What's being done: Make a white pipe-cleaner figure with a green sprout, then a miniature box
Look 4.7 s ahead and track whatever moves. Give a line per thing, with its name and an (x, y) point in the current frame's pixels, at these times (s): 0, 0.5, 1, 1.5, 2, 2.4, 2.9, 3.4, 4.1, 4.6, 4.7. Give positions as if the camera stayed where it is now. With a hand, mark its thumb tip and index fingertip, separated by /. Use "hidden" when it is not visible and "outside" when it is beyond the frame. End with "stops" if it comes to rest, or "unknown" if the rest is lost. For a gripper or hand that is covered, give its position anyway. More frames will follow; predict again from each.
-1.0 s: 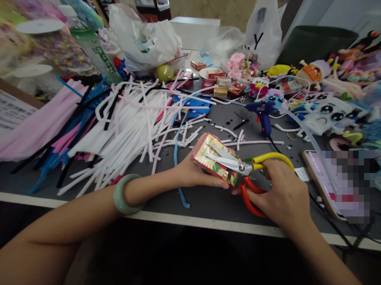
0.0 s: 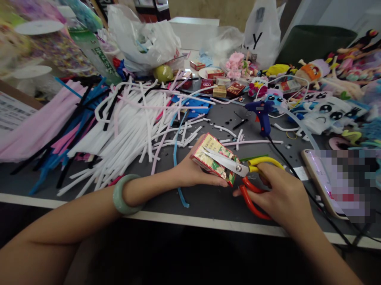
small red and yellow carton: (214, 159) (219, 169) (220, 165) (222, 167) (223, 168) (223, 166) (228, 167) (227, 168) (231, 163) (230, 172) (230, 174)
scissors with red and yellow handles: (245, 172) (239, 180) (258, 177) (259, 176) (253, 177) (253, 172) (259, 168) (270, 163) (278, 163) stops
left hand: (228, 190)/(231, 159) (229, 202)/(231, 164) (231, 198)/(228, 151) (237, 200)/(233, 151) (238, 200)/(231, 160) (236, 200)/(233, 152) (235, 201)/(230, 154) (230, 184)/(223, 150) (232, 180)/(230, 156) (230, 181)/(232, 167) (229, 182)/(233, 169)
right hand: (234, 188)/(252, 176) (234, 190)/(245, 180) (238, 186)/(250, 182) (231, 192)/(245, 182) (230, 188)/(240, 180) (231, 187)/(241, 179) (238, 185)/(246, 179) (246, 178)/(255, 173) (250, 177)/(259, 173) stops

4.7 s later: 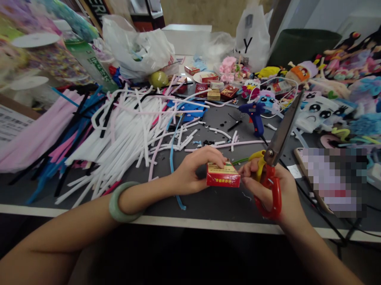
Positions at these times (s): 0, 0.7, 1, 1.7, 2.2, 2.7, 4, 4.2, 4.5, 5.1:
small red and yellow carton: (223, 175) (224, 176) (222, 178) (228, 178) (221, 163) (215, 166) (215, 180) (215, 183) (214, 183) (211, 178)
scissors with red and yellow handles: (270, 163) (275, 168) (267, 174) (270, 175) (281, 168) (286, 167) (295, 163) (296, 162) (298, 162) (314, 161)
left hand: (223, 183)/(225, 170) (220, 178)/(226, 177) (219, 178)/(228, 175) (215, 174)/(228, 176) (210, 164)/(220, 162) (214, 168)/(225, 157) (221, 194)/(235, 168) (223, 199)/(234, 169) (224, 204)/(230, 173) (221, 202)/(219, 167)
right hand: (241, 177)/(252, 174) (241, 180)/(252, 174) (239, 183)/(250, 179) (242, 182)/(252, 178) (246, 176)/(257, 173) (249, 175)/(259, 174) (252, 171)/(263, 172) (252, 172)/(264, 172) (253, 171)/(266, 172) (261, 168)/(275, 168)

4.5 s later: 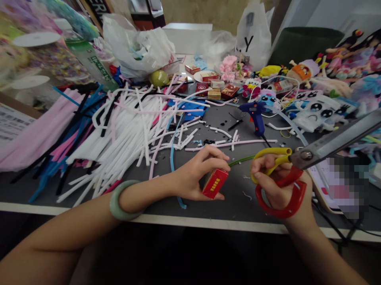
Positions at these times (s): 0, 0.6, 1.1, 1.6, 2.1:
small red and yellow carton: (215, 182) (211, 177) (211, 175) (212, 172) (210, 169)
scissors with red and yellow handles: (299, 162) (315, 160) (340, 163) (355, 165) (357, 171)
clear plastic wrapper: hidden (234, 178) (237, 178) (239, 176) (241, 174)
left hand: (225, 203)/(230, 172) (222, 201)/(220, 166) (222, 199)/(216, 163) (222, 186)/(216, 163) (220, 184)/(225, 161)
right hand: (253, 170)/(267, 171) (262, 167)/(276, 167) (274, 168)/(292, 167) (288, 165)/(308, 166) (295, 164)/(316, 166)

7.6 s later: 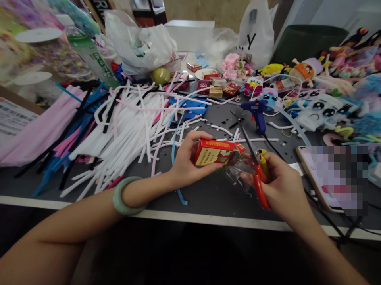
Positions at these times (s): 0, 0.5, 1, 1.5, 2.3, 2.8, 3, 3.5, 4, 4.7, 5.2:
small red and yellow carton: (217, 153) (221, 158) (219, 156) (217, 148) (211, 140) (211, 138) (209, 135) (207, 133) (204, 131) (203, 131) (194, 123)
scissors with red and yellow handles: (258, 168) (259, 165) (258, 164) (254, 162) (263, 159) (263, 156) (261, 156) (257, 157) (255, 157) (256, 158) (264, 165)
clear plastic wrapper: (239, 176) (242, 188) (240, 210) stops
left hand: (224, 168)/(213, 141) (226, 174)/(221, 146) (223, 172)/(213, 134) (214, 155)/(218, 146) (216, 152)/(210, 133) (217, 154)/(209, 132) (218, 154)/(206, 130) (215, 150)/(203, 126) (215, 150)/(199, 125) (215, 150)/(199, 121) (207, 137)/(179, 113)
right hand: (239, 174)/(250, 167) (239, 172)/(252, 167) (238, 175)/(249, 167) (235, 172)/(247, 168) (247, 166)/(259, 164) (251, 163)/(260, 160) (252, 162)/(260, 159) (253, 164)/(256, 158) (253, 165)/(256, 157) (254, 166)/(260, 160) (260, 178)/(268, 169)

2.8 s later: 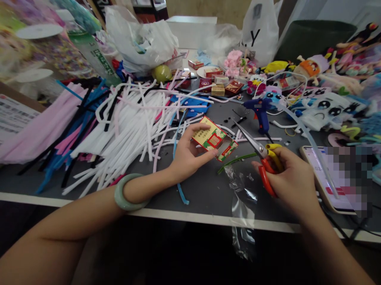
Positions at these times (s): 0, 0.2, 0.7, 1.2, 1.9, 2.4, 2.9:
small red and yellow carton: (213, 137) (211, 134) (209, 132) (207, 130) (205, 130) (196, 121) (162, 92)
scissors with red and yellow handles: (266, 156) (264, 156) (260, 157) (258, 157) (259, 158) (267, 165) (243, 170)
left hand: (220, 154)/(212, 131) (220, 153)/(208, 129) (218, 149)/(206, 125) (217, 149)/(202, 124) (218, 149)/(201, 120) (209, 136)/(181, 112) (181, 102)/(143, 86)
right hand: (254, 163)/(263, 160) (255, 162)/(263, 159) (256, 164)/(259, 157) (255, 165)/(259, 156) (257, 166)/(262, 160) (263, 178)/(271, 169) (250, 184)/(249, 177)

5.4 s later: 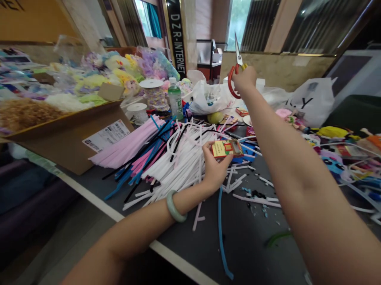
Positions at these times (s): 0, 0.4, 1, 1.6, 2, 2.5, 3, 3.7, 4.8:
small red and yellow carton: (226, 148) (228, 147) (236, 152) (256, 178) (263, 189) (268, 195) (269, 196) (261, 190) (261, 192)
scissors with red and yellow handles: (239, 66) (263, 124) (282, 233) (282, 239) stops
blue hot glue gun: (320, 179) (320, 179) (320, 179) (320, 179) (320, 179) (320, 177) (342, 177) (354, 227) (331, 226)
left hand: (233, 153)/(215, 144) (236, 155)/(213, 145) (242, 155)/(234, 148) (261, 191)/(256, 168) (266, 205)/(264, 178) (268, 215)/(266, 180) (269, 217)/(268, 183) (265, 208)/(264, 178) (265, 213)/(267, 182)
right hand: (228, 75)/(232, 76) (259, 134)/(265, 131) (285, 252)/(294, 251) (313, 221)/(332, 228) (315, 209)/(329, 212) (309, 185)/(320, 186) (324, 183)/(328, 186) (318, 230)/(315, 219) (306, 227)/(316, 237)

